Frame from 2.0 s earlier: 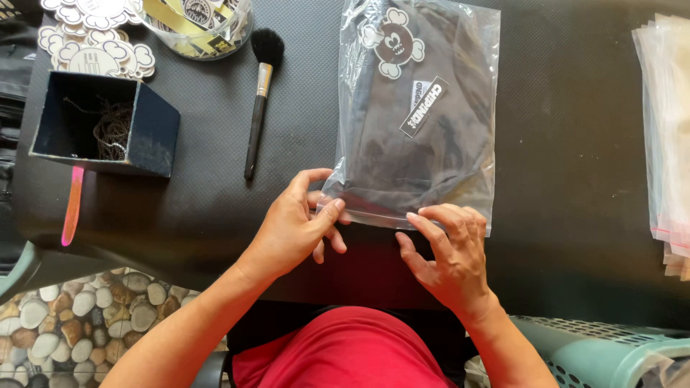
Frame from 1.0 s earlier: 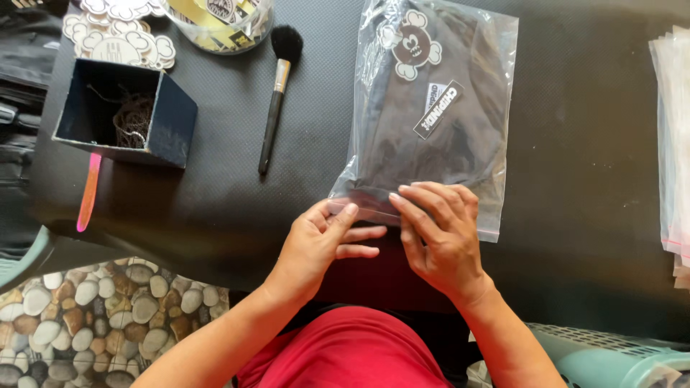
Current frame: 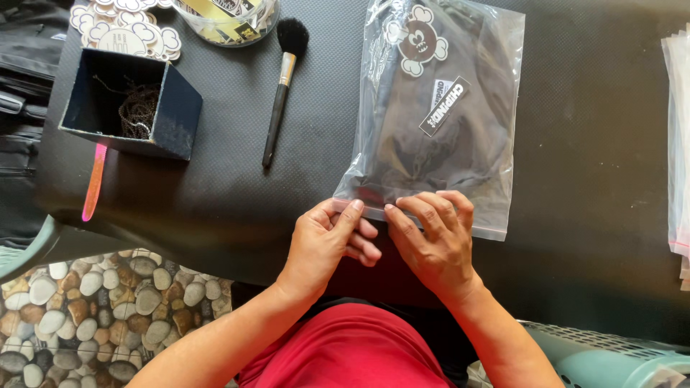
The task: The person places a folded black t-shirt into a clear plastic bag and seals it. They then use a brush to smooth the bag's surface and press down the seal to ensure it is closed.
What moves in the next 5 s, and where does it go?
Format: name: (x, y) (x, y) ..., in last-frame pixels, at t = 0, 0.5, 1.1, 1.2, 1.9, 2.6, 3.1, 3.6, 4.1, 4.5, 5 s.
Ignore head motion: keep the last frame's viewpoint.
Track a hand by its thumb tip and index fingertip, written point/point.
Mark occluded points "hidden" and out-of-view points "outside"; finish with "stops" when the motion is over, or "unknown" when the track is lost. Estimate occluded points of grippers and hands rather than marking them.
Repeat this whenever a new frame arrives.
clear plastic bag with black garment: (439, 116) (438, 117) (438, 117) (438, 119) (436, 122) (435, 123) (442, 104) (445, 97) stops
left hand: (358, 202)/(366, 215) (357, 202)/(365, 218) (361, 205)/(366, 218) (360, 206)/(364, 220) (375, 213)/(376, 247) (385, 217)/(391, 252) (406, 191)/(407, 232) (406, 187)/(407, 222) stops
right hand: (391, 215)/(388, 208) (386, 215)/(385, 211) (386, 217)/(386, 213) (385, 220)/(387, 216) (393, 225)/(391, 220) (408, 231)/(407, 227) (427, 204)/(424, 199) (428, 197)/(431, 192) stops

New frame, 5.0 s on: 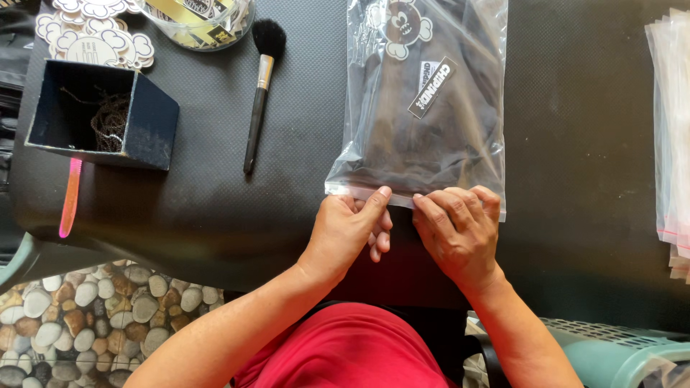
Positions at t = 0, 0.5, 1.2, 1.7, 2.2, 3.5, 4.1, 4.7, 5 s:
clear plastic bag with black garment: (425, 97) (424, 97) (425, 99) (426, 100) (430, 112) (435, 69) (432, 68) (430, 74) (431, 77)
left hand: (390, 188)/(392, 225) (388, 190)/(392, 225) (389, 194)/(391, 229) (385, 195)/(387, 230) (351, 207)/(357, 217) (393, 166)/(386, 169) (388, 162)/(380, 167) (389, 168)/(376, 169) (388, 168)/(374, 170)
right hand: (414, 202)/(416, 197) (412, 203)/(415, 199) (426, 204)/(425, 202) (440, 207)/(436, 204) (442, 220)/(442, 218) (444, 167)/(442, 167) (421, 171)/(423, 168) (426, 172)/(422, 166) (427, 175)/(421, 167)

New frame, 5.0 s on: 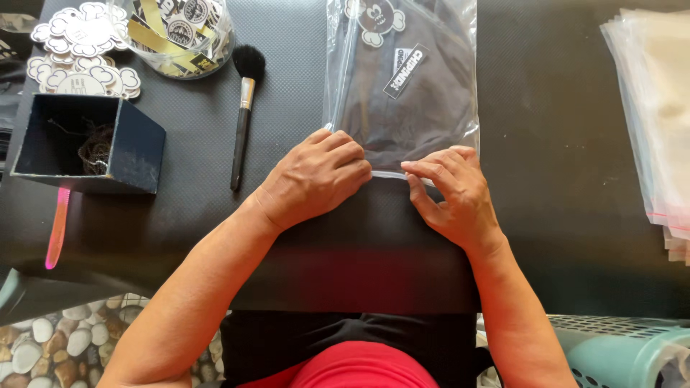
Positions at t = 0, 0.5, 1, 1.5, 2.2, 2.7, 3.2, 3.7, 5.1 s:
right hand: (410, 174)/(403, 166) (419, 175)/(406, 166) (442, 185)/(432, 175) (424, 183)/(429, 177) (426, 178)/(429, 179) stops

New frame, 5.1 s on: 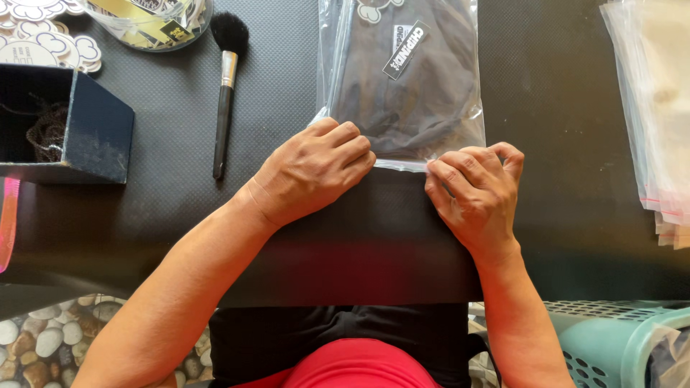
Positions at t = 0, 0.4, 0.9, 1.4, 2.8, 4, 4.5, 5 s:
right hand: (430, 163)/(431, 169) (431, 164)/(432, 165) (426, 165)/(427, 168) (429, 163)/(428, 171) (419, 166)/(419, 172) (414, 164)/(412, 170) (414, 165)/(414, 161) (408, 161)/(409, 167)

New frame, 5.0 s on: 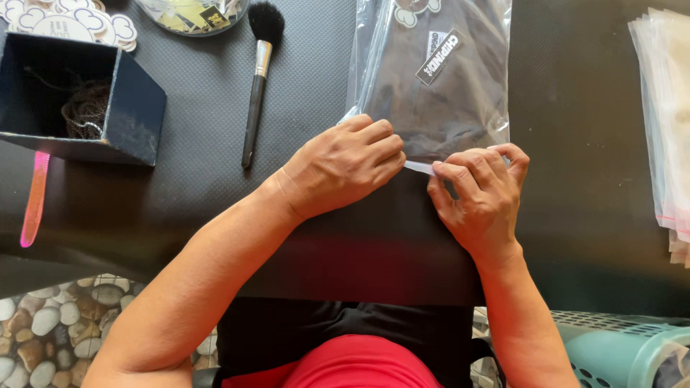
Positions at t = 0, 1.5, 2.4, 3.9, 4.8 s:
right hand: (437, 163)/(437, 170) (428, 161)/(427, 168) (418, 164)/(422, 158) (411, 159)/(414, 163) (411, 157)/(411, 163)

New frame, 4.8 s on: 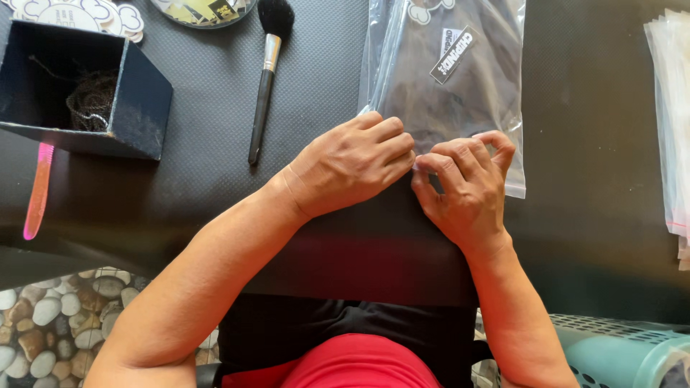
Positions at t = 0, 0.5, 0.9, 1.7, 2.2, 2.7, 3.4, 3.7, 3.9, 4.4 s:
clear plastic bag with black garment: (443, 69) (445, 68) (445, 64) (459, 61) (460, 59) (457, 61) (452, 57) (468, 77) (466, 77) (468, 100)
left hand: (409, 151)/(392, 166) (404, 152)/(390, 164) (402, 144)/(388, 160) (404, 148)/(388, 159) (408, 138)/(387, 150) (411, 150)/(366, 149) (400, 154)/(367, 155) (352, 132)/(332, 149) (400, 200)/(395, 162) (358, 185)/(366, 187)
right hand: (420, 157)/(421, 164) (422, 153)/(423, 160) (418, 159)/(424, 147) (426, 154)/(424, 158) (429, 154)/(429, 154) (425, 153)/(429, 156) (504, 171)/(511, 168) (556, 175)/(562, 171) (541, 183)/(544, 179) (587, 187)/(563, 176)

